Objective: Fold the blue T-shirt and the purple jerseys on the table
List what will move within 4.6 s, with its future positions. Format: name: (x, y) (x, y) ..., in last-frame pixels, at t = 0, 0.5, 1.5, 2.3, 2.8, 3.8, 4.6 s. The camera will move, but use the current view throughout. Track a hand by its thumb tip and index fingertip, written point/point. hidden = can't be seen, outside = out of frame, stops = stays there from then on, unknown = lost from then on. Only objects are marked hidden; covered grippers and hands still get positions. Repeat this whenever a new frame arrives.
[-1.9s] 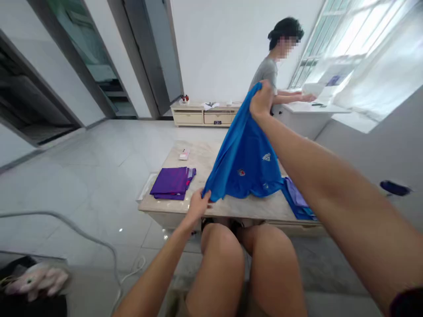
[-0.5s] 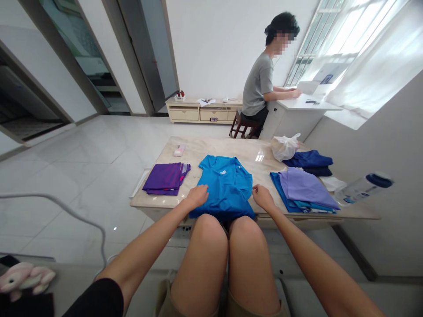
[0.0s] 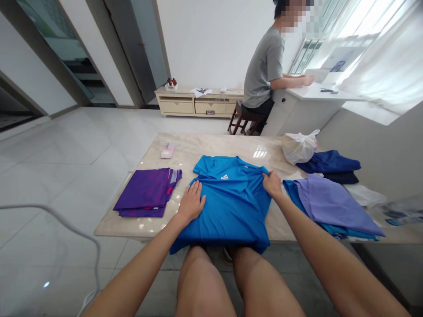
blue T-shirt: (228, 201) (229, 212) (230, 201) (231, 207) (226, 197) (229, 210) (226, 203)
left hand: (204, 196)/(202, 184) (186, 221)/(182, 220) (206, 200)/(204, 187) (199, 186)/(190, 176) (211, 176)/(207, 165) (185, 185)/(179, 184) (175, 151)/(174, 151)
right hand: (264, 174)/(265, 173) (268, 200)/(272, 197) (247, 200)/(248, 189) (259, 190)/(266, 183) (244, 176)/(249, 167) (267, 193)/(273, 195) (262, 161)/(266, 160)

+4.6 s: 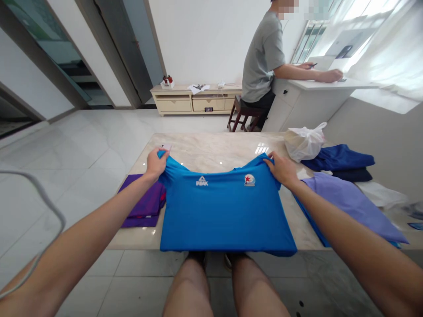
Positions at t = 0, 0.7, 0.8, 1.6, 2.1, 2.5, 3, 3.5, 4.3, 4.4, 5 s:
blue T-shirt: (226, 207) (221, 198) (223, 202) (221, 208) (221, 229) stops
left hand: (169, 153)/(167, 152) (177, 245)/(176, 232) (165, 263)/(161, 252) (158, 276)/(155, 269) outside outside/(209, 311) outside/(211, 315) outside/(211, 313) outside outside outside/(205, 312)
right hand: (264, 159)/(268, 158) (279, 252)/(273, 238) (287, 268)/(286, 259) (284, 288)/(284, 283) outside/(249, 316) outside outside/(250, 314) outside/(250, 316) outside/(252, 312) stops

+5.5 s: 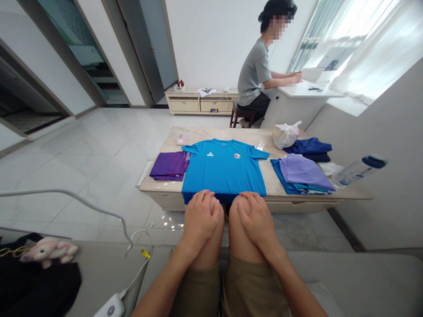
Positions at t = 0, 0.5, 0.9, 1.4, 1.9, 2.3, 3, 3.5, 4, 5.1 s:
blue T-shirt: (224, 169) (224, 169) (224, 169) (225, 172) (224, 173) (222, 169) (225, 172) (222, 176) (227, 170) (227, 141)
left hand: (214, 201)/(216, 194) (214, 201)/(216, 195) (205, 173)/(205, 177) (201, 173)/(201, 166) (201, 177)/(201, 170) (199, 178)/(201, 171) (201, 172)/(201, 166) (192, 153)/(186, 152) (212, 147)/(211, 143) (205, 117)/(204, 114)
right hand: (241, 202)/(238, 195) (241, 203)/(238, 196) (252, 173)/(250, 178) (265, 158)/(268, 155) (264, 146)/(266, 146) (231, 142)/(232, 141) (253, 168)/(252, 165) (263, 172)/(262, 168) (263, 172)/(262, 170) (250, 119)/(251, 118)

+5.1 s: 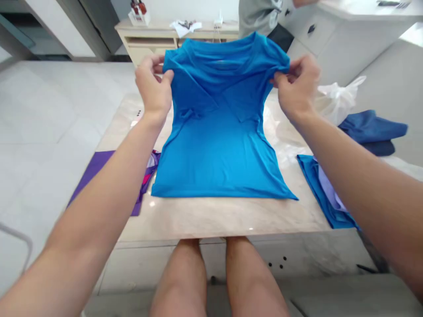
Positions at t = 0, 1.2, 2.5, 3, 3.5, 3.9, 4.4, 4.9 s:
blue T-shirt: (221, 123) (243, 287) (214, 156) (213, 160) (218, 181) (203, 177) stops
left hand: (171, 68)/(167, 58) outside (259, 193)/(248, 164) (251, 174)/(245, 172) (260, 207)/(260, 206) (208, 190)/(213, 186) (173, 189)/(168, 176) (165, 186)/(165, 182)
right hand: (276, 70)/(276, 70) outside (261, 173)/(260, 171) (261, 163)/(255, 166) (270, 159)/(272, 162) (241, 139)/(238, 137) (206, 185)/(206, 186) unknown

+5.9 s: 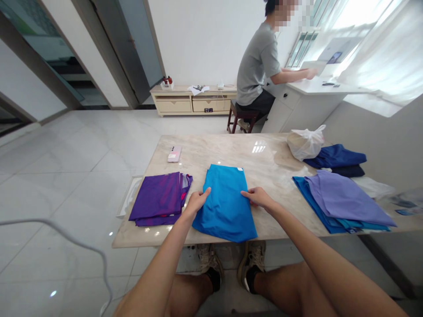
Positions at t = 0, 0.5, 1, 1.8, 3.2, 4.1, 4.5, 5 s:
blue T-shirt: (225, 203) (230, 196) (229, 194) (229, 189) (233, 204) (340, 194) (352, 198) (352, 198)
left hand: (213, 190)/(209, 195) (216, 184)/(215, 184) (213, 183)/(212, 185) (210, 179)/(207, 181) (230, 198)/(224, 196) (264, 192)/(256, 187) (235, 260)/(227, 263) (215, 284)/(217, 264)
right hand: (239, 194)/(246, 199) (245, 180)/(247, 184) (250, 173)/(248, 175) (254, 168)/(254, 172) (241, 193)/(240, 193) (368, 205)/(372, 203) (321, 251)/(307, 246) (304, 286)/(297, 274)

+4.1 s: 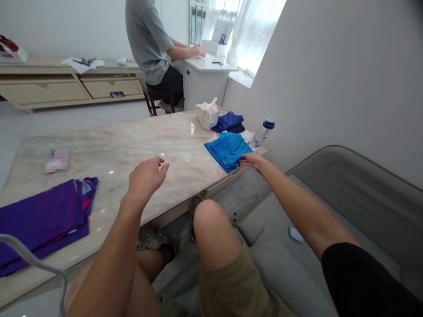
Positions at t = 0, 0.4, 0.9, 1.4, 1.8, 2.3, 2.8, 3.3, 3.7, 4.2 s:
purple jersey: (43, 220) (43, 220) (43, 220) (43, 220) (43, 220) (43, 220) (43, 220) (51, 222) (152, 176) (175, 197)
left hand: (166, 166)/(163, 164) (141, 234)/(142, 240) (117, 265)/(125, 248) (126, 262)/(133, 246) (100, 261)/(114, 257) (116, 260)/(126, 251) (89, 220)/(70, 222) (21, 218)/(25, 226) (56, 147)/(74, 160) (111, 170)/(121, 177)
right hand: (238, 149)/(240, 147) (204, 189)/(202, 191) (198, 217)/(199, 213) (140, 202)/(145, 202) (158, 202)/(165, 193) (167, 209)/(172, 200) (164, 202)/(169, 196) (153, 206)/(157, 197) (160, 169)/(158, 157) (147, 188)/(140, 174)

